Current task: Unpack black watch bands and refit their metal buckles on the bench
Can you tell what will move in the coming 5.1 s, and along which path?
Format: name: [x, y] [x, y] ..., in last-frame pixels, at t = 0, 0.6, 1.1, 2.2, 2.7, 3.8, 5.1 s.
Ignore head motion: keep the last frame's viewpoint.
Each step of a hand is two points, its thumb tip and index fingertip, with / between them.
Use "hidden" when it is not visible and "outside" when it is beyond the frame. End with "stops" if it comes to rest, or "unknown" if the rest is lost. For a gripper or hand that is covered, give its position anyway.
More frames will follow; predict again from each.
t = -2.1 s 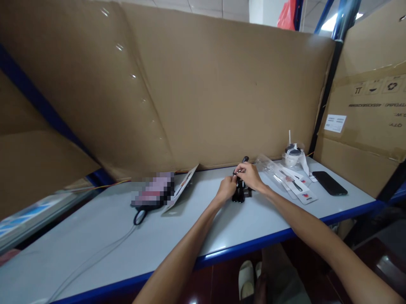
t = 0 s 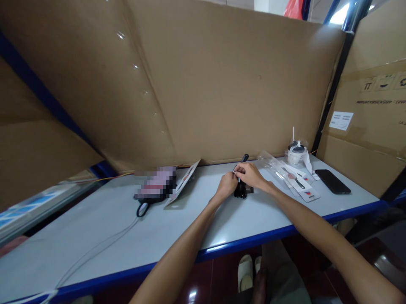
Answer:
black two-ended band piece: [239, 170] [237, 166] hidden [237, 165] [226, 162] [236, 164] [232, 179]
small black metal clasp: hidden [243, 162] [256, 170] hidden hidden hidden hidden
right hand: [236, 173]/[234, 174] [244, 161]/[243, 165] [252, 168]/[255, 170] [236, 160]/[241, 167] [249, 159]/[248, 163] [246, 157]/[247, 164] [261, 171]/[261, 171]

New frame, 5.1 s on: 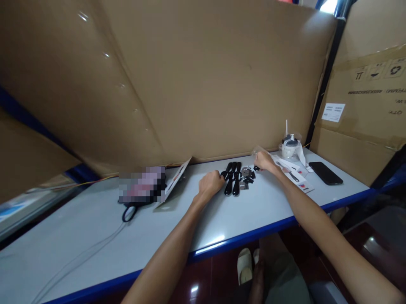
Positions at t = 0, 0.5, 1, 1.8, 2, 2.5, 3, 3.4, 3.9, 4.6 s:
black two-ended band piece: [225, 176] [228, 176] [227, 176] [219, 182] stops
white printed backing card: [174, 183] [174, 183] [174, 183] [188, 176] [191, 176] [196, 177] [197, 170] [197, 161] [198, 164] [196, 165]
left hand: [221, 177]/[220, 181] [221, 176]/[222, 179] [220, 174]/[222, 178] [205, 175]/[201, 177] [201, 174]/[201, 175] [199, 179]/[195, 173] unknown
right hand: [255, 166]/[255, 166] [254, 167]/[252, 167] [248, 176]/[245, 175] [245, 172]/[243, 173] [248, 170]/[244, 174] [249, 166]/[245, 169] [223, 165]/[223, 174] [209, 180]/[213, 184] [213, 175]/[222, 178] [212, 175]/[221, 177]

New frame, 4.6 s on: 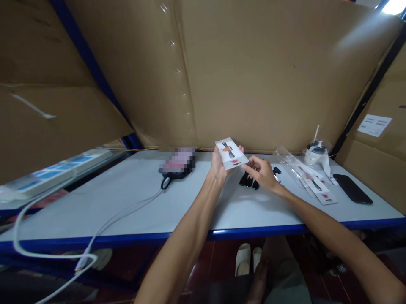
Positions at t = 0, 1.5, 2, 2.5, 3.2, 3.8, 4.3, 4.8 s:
white printed backing card: [231, 153] [227, 153] [233, 155] [232, 155] [234, 157] [242, 175] [253, 218] [346, 181]
left hand: [219, 145]/[232, 139] [216, 144]/[226, 143] [222, 146]/[235, 144] [221, 146]/[233, 144] [226, 151]/[238, 146] [222, 149]/[237, 146] [218, 147]/[234, 144] [219, 148]/[231, 145]
right hand: [241, 166]/[248, 169] [247, 167]/[243, 166] [240, 167]/[243, 163] [245, 168]/[242, 165] [243, 171]/[238, 174] [264, 174]/[261, 188] [268, 245]/[269, 260] [368, 199]/[373, 213]

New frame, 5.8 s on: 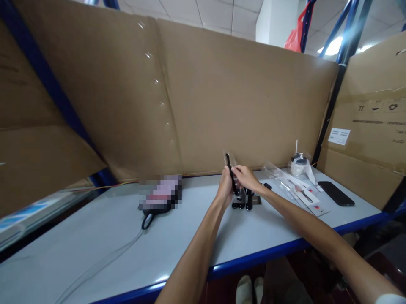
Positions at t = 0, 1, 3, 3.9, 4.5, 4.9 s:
black two-ended band piece: [232, 175] [264, 166] [278, 157] [234, 188] [227, 191] [227, 192]
clear plastic blister shell: hidden [220, 178] hidden [279, 177] stops
right hand: [230, 168]/[229, 173] [265, 160]/[264, 161] [280, 149]/[278, 153] [232, 182]/[233, 188] [244, 174]/[244, 179] [257, 184]/[259, 181]

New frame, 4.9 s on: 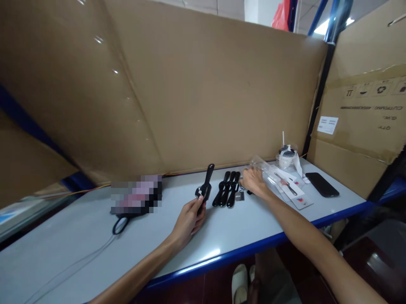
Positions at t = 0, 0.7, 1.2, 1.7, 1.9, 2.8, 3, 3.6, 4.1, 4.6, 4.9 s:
black two-ended band piece: [204, 191] [205, 190] [204, 190] [204, 191] [204, 190] [209, 192] [209, 193] [212, 192] [209, 196] stops
small black metal clasp: [200, 192] [200, 191] [199, 191] [200, 192] [200, 192] [205, 192] stops
right hand: [243, 179]/[246, 176] [245, 179]/[247, 176] [252, 169]/[254, 169] [266, 163]/[263, 164] [269, 165]/[265, 162] [208, 188]/[212, 188] [206, 196]/[208, 194] [209, 196]/[210, 194] [215, 192]/[207, 196] [216, 192]/[208, 195] [217, 192]/[208, 198]

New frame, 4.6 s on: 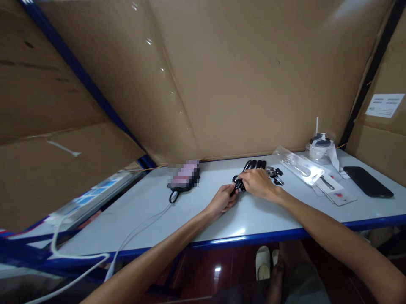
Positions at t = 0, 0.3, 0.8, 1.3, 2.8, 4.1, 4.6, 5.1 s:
small black metal clasp: [236, 180] [236, 180] [236, 180] hidden hidden [271, 161] [272, 172] hidden
right hand: [244, 178]/[237, 180] [245, 179]/[237, 183] [245, 178]/[236, 180] [244, 179]/[233, 181] [237, 180]/[235, 182] [271, 159]/[269, 160] [273, 166]/[270, 168] [242, 178]/[242, 180]

